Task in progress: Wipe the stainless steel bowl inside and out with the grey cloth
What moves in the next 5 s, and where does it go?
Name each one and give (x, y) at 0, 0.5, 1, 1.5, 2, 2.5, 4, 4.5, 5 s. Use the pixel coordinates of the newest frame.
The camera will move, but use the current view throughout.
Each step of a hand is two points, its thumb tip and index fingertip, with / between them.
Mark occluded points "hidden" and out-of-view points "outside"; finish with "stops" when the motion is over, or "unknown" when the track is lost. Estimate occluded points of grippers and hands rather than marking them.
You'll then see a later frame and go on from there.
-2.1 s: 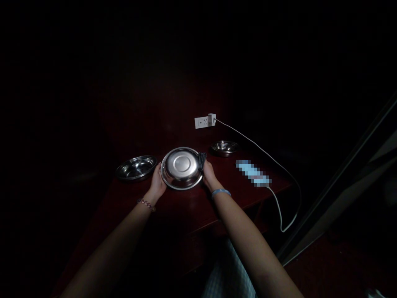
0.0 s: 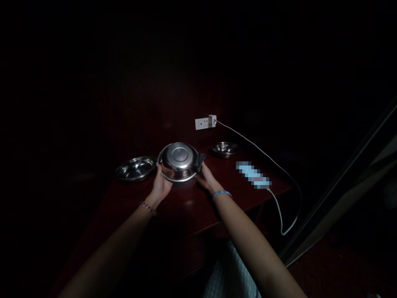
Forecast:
stainless steel bowl: (179, 161) (181, 172) (177, 169) (171, 165) (174, 161) (177, 159) (177, 158) (179, 161) (181, 163)
grey cloth: (199, 161) (200, 162) (195, 162) (187, 166) (192, 162) (196, 159) (196, 159) (196, 158) (201, 158)
left hand: (159, 164)/(167, 158) (156, 164)/(166, 160) (156, 166)/(160, 161) (148, 167)/(155, 158) (153, 164)/(161, 156) (157, 162)/(166, 153) (168, 163)/(178, 160) (173, 164)/(178, 162) (157, 164)/(166, 161)
right hand: (198, 155)/(188, 158) (198, 155)/(191, 159) (196, 155)/(186, 158) (187, 160)/(178, 163) (192, 158)/(182, 159) (196, 158)/(186, 158) (195, 158)/(188, 157) (196, 158)/(190, 155) (198, 157)/(195, 157)

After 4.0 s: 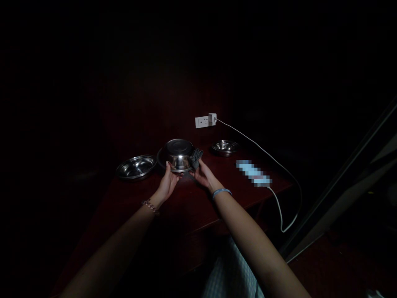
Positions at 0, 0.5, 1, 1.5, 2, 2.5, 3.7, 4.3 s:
stainless steel bowl: (177, 156) (179, 159) (181, 161) (175, 166) (179, 165) (174, 164) (177, 156) (181, 167)
left hand: (168, 161)/(178, 158) (173, 162)/(178, 160) (157, 163)/(166, 159) (157, 164)/(158, 160) (161, 164)/(164, 161) (155, 165)/(158, 160) (171, 163)/(176, 159) (158, 164)/(166, 159)

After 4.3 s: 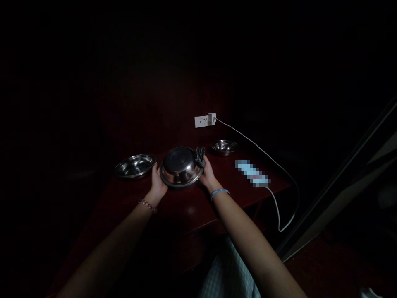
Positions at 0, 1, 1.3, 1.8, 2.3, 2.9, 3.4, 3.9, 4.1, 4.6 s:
stainless steel bowl: (181, 166) (169, 165) (168, 163) (172, 157) (177, 153) (181, 154) (180, 168) (178, 169) (176, 169) (172, 167)
grey cloth: (200, 156) (186, 162) (184, 164) (186, 162) (193, 156) (198, 155) (199, 157) (196, 157) (194, 158) (188, 161)
left hand: (158, 163)/(165, 158) (149, 168)/(154, 160) (149, 167)/(155, 158) (151, 165)/(159, 158) (165, 161)/(172, 155) (170, 161)/(177, 156) (159, 163)/(164, 157) (156, 166)/(160, 159) (154, 166)/(158, 159) (153, 169)/(156, 161)
right hand: (199, 152)/(194, 156) (188, 157)/(175, 160) (183, 159)/(174, 159) (185, 158)/(176, 158) (191, 154)/(181, 154) (199, 149)/(188, 149) (198, 150)/(187, 152) (197, 153)/(184, 156) (195, 152)/(181, 156) (190, 155)/(177, 156)

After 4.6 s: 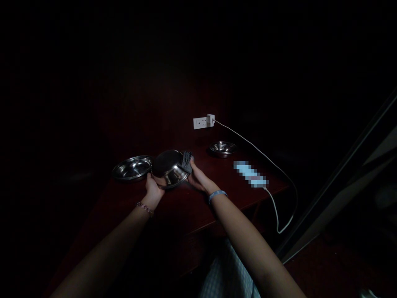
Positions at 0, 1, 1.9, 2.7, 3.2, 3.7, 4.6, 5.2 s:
stainless steel bowl: (170, 169) (170, 163) (175, 171) (168, 167) (169, 166) (177, 164) (180, 160) (178, 160)
grey cloth: (186, 162) (179, 167) (190, 160) (178, 169) (178, 170) (191, 161) (198, 155) (196, 156)
right hand: (188, 156)/(175, 157) (178, 162)/(169, 165) (190, 155)/(182, 154) (177, 165)/(168, 171) (176, 167)/(170, 172) (187, 156)/(181, 156) (199, 152)/(192, 151) (195, 152)/(190, 151)

